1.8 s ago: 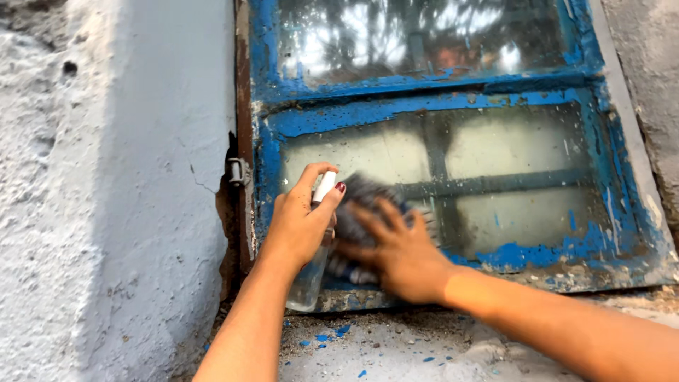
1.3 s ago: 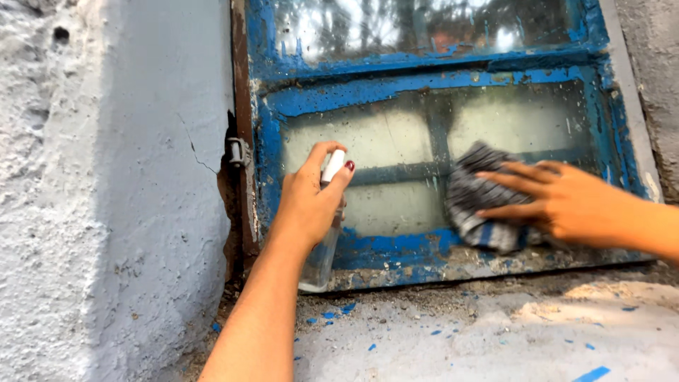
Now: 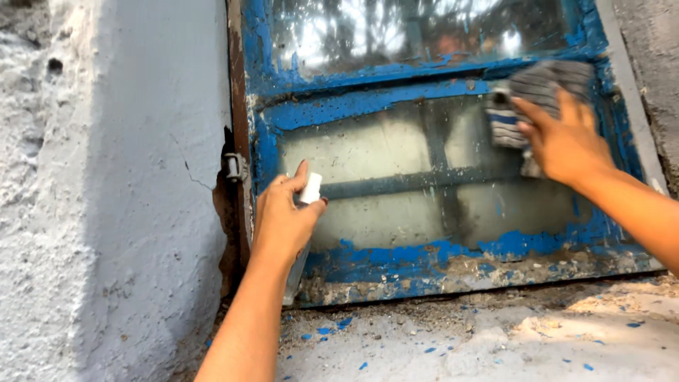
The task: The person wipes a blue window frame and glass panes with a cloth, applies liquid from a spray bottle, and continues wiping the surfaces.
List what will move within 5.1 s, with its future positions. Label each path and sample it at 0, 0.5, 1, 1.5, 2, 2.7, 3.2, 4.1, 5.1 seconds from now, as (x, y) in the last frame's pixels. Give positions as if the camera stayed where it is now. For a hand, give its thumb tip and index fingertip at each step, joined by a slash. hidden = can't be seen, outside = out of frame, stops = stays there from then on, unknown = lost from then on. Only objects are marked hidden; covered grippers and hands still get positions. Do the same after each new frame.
clear spray bottle with white nozzle: (301, 242) (306, 228) (333, 251) (320, 238) (311, 237) (303, 229) (298, 229) (324, 237) (324, 233)
gray checked cloth with blue stripe: (539, 112) (557, 121) (549, 126) (540, 131) (413, 178) (352, 226) (390, 111) (599, 137) (580, 121)
left hand: (323, 201)/(309, 161) (308, 174)/(297, 147) (351, 200)/(349, 185) (330, 185)/(322, 169) (321, 183)/(314, 164) (306, 174)/(297, 157) (300, 175)/(291, 158) (333, 188)/(323, 170) (335, 180)/(326, 160)
right hand: (516, 128)/(512, 100) (538, 137)/(536, 110) (526, 144)/(525, 116) (513, 146)/(512, 118) (439, 196)/(392, 175) (343, 260)/(322, 251) (383, 138)/(368, 113) (576, 156)/(577, 119) (561, 137)/(552, 103)

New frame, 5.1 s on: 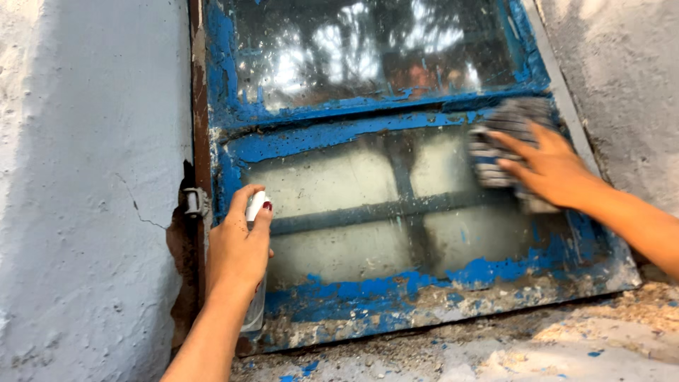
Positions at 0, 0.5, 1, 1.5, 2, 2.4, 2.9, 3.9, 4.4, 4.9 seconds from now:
clear spray bottle with white nozzle: (256, 267) (262, 269) (257, 270) (255, 270) (253, 267) (236, 265) (223, 259) (266, 270) (349, 279) (421, 306)
gray checked cloth with blue stripe: (513, 149) (451, 178) (441, 181) (457, 190) (519, 151) (349, 235) (302, 142) (538, 150) (512, 185) (551, 172)
left hand: (267, 211)/(260, 189) (275, 213)/(270, 192) (269, 215)/(266, 194) (267, 214)/(262, 193) (258, 208)/(252, 190) (240, 206)/(237, 186) (220, 198)/(216, 181) (276, 211)/(271, 193) (368, 221)/(365, 201) (457, 258)/(453, 242)
right hand: (497, 164)/(487, 130) (443, 216)/(424, 188) (447, 220)/(424, 189) (442, 218)/(437, 184) (490, 158)/(491, 132) (342, 281)/(319, 252) (279, 175)/(263, 147) (507, 170)/(504, 135) (501, 227)/(472, 201) (524, 204)/(506, 176)

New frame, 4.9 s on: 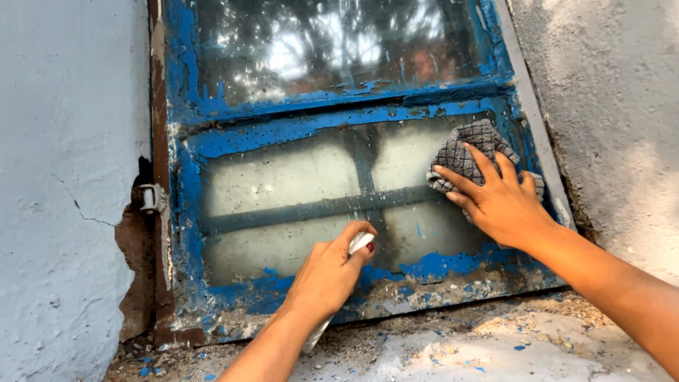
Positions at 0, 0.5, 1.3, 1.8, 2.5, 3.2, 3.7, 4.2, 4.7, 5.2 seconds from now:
clear spray bottle with white nozzle: (333, 294) (314, 276) (302, 267) (301, 278) (285, 253) (269, 250) (271, 239) (251, 236) (254, 233) (263, 238)
gray checked cloth with blue stripe: (477, 168) (463, 181) (476, 177) (467, 176) (475, 173) (335, 198) (462, 147) (307, 155) (486, 140) (479, 201)
left hand: (369, 249)/(372, 234) (336, 226)/(337, 205) (322, 214)/(323, 194) (321, 227)/(325, 207) (289, 202)/(288, 183) (276, 198)/(270, 179) (274, 186)/(269, 166) (254, 183)/(248, 165) (253, 183)/(249, 163) (260, 185)/(255, 164)
right hand: (452, 199)/(439, 171) (439, 213)/(416, 187) (446, 199)/(450, 157) (450, 203)/(431, 169) (452, 186)/(448, 156) (347, 236)/(321, 216) (424, 153)/(436, 115) (325, 190)/(288, 172) (455, 148)/(462, 114) (461, 232)/(446, 193)

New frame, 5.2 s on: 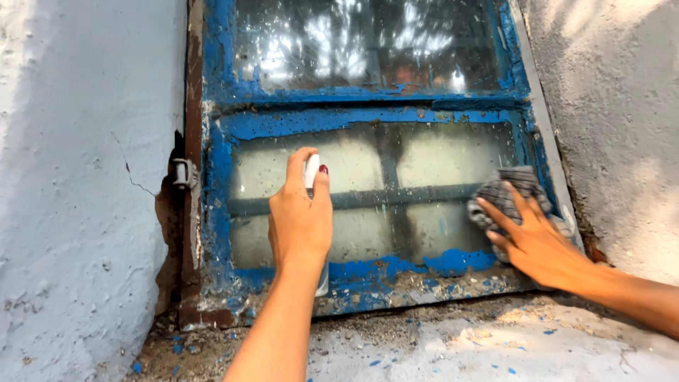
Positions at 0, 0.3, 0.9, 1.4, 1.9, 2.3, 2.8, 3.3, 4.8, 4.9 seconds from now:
clear spray bottle with white nozzle: (317, 228) (310, 231) (315, 230) (309, 233) (307, 229) (306, 227) (305, 231) (310, 245) (275, 236) (260, 227)
gray checked cloth with blue stripe: (509, 207) (357, 223) (507, 212) (334, 219) (434, 231) (350, 235) (457, 147) (513, 161) (524, 157) (520, 158)
left hand: (321, 174)/(313, 153) (313, 175)/(304, 157) (318, 178)/(315, 162) (315, 181)/(307, 161) (313, 176)/(306, 156) (310, 170)/(303, 151) (315, 178)/(308, 159) (332, 193)/(326, 178) (280, 180)/(271, 163) (260, 172)/(253, 154)
right hand: (490, 235)/(476, 198) (363, 263)/(330, 242) (509, 252)/(474, 222) (318, 277)/(302, 265) (449, 273)/(413, 257) (353, 277)/(323, 267) (434, 160)/(430, 130) (485, 161)/(491, 137) (496, 156)/(509, 119) (494, 152)/(524, 117)

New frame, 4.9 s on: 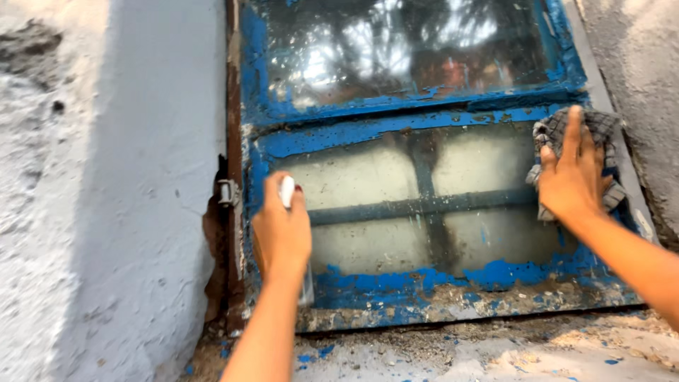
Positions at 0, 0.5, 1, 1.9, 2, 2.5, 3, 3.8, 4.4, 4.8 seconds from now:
clear spray bottle with white nozzle: (299, 244) (248, 253) (240, 250) (260, 256) (267, 254) (333, 263) (429, 259) (444, 276) (435, 272) (424, 251)
gray checked cloth with blue stripe: (573, 157) (340, 265) (285, 260) (497, 140) (557, 145) (415, 255) (570, 155) (581, 175) (581, 177) (517, 219)
left hand: (296, 194)/(290, 178) (259, 212)/(251, 184) (239, 201)/(227, 175) (272, 208)/(267, 181) (276, 210)/(272, 183) (356, 215)/(350, 187) (451, 213)/(445, 188) (471, 232)/(465, 209) (461, 226)/(455, 209) (443, 206)/(433, 186)
right hand: (541, 152)/(573, 111) (364, 296)/(316, 277) (290, 278)/(260, 254) (487, 155)/(492, 116) (543, 151)/(568, 115) (420, 291)/(393, 253) (557, 169)/(572, 129) (564, 200)/(561, 159) (566, 200)/(565, 158) (516, 257)/(493, 215)

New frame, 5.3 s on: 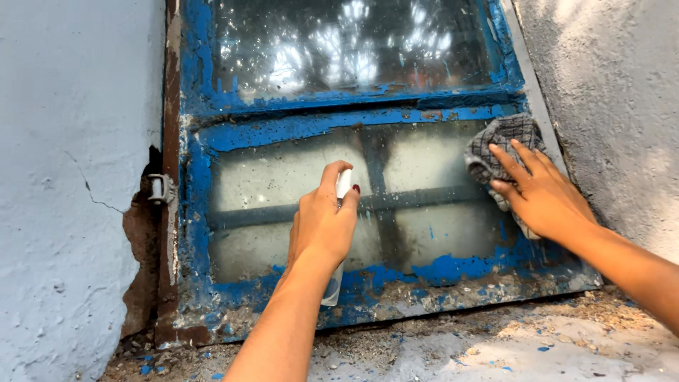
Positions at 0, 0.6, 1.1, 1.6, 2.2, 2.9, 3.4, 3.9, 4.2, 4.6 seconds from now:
clear spray bottle with white nozzle: (334, 242) (331, 237) (318, 235) (312, 218) (312, 227) (310, 224) (314, 218) (301, 219) (194, 229) (187, 233)
gray checked cloth with blue stripe: (506, 162) (433, 217) (398, 212) (497, 136) (354, 221) (345, 232) (511, 133) (355, 234) (474, 139) (373, 144)
left hand: (354, 191)/(348, 168) (349, 189)/(343, 167) (333, 183)/(325, 160) (325, 168)/(316, 145) (325, 175)/(317, 152) (323, 172)/(315, 148) (324, 166)/(315, 144) (304, 165)/(292, 141) (202, 174)/(194, 152) (194, 181)/(189, 159)
right hand: (494, 183)/(492, 145) (448, 244)/(410, 212) (406, 251)/(368, 213) (489, 144)/(491, 104) (368, 249)/(332, 239) (344, 286)/(318, 274) (483, 133)/(494, 111) (365, 263)/(331, 240) (442, 153)/(460, 119) (338, 163)/(352, 117)

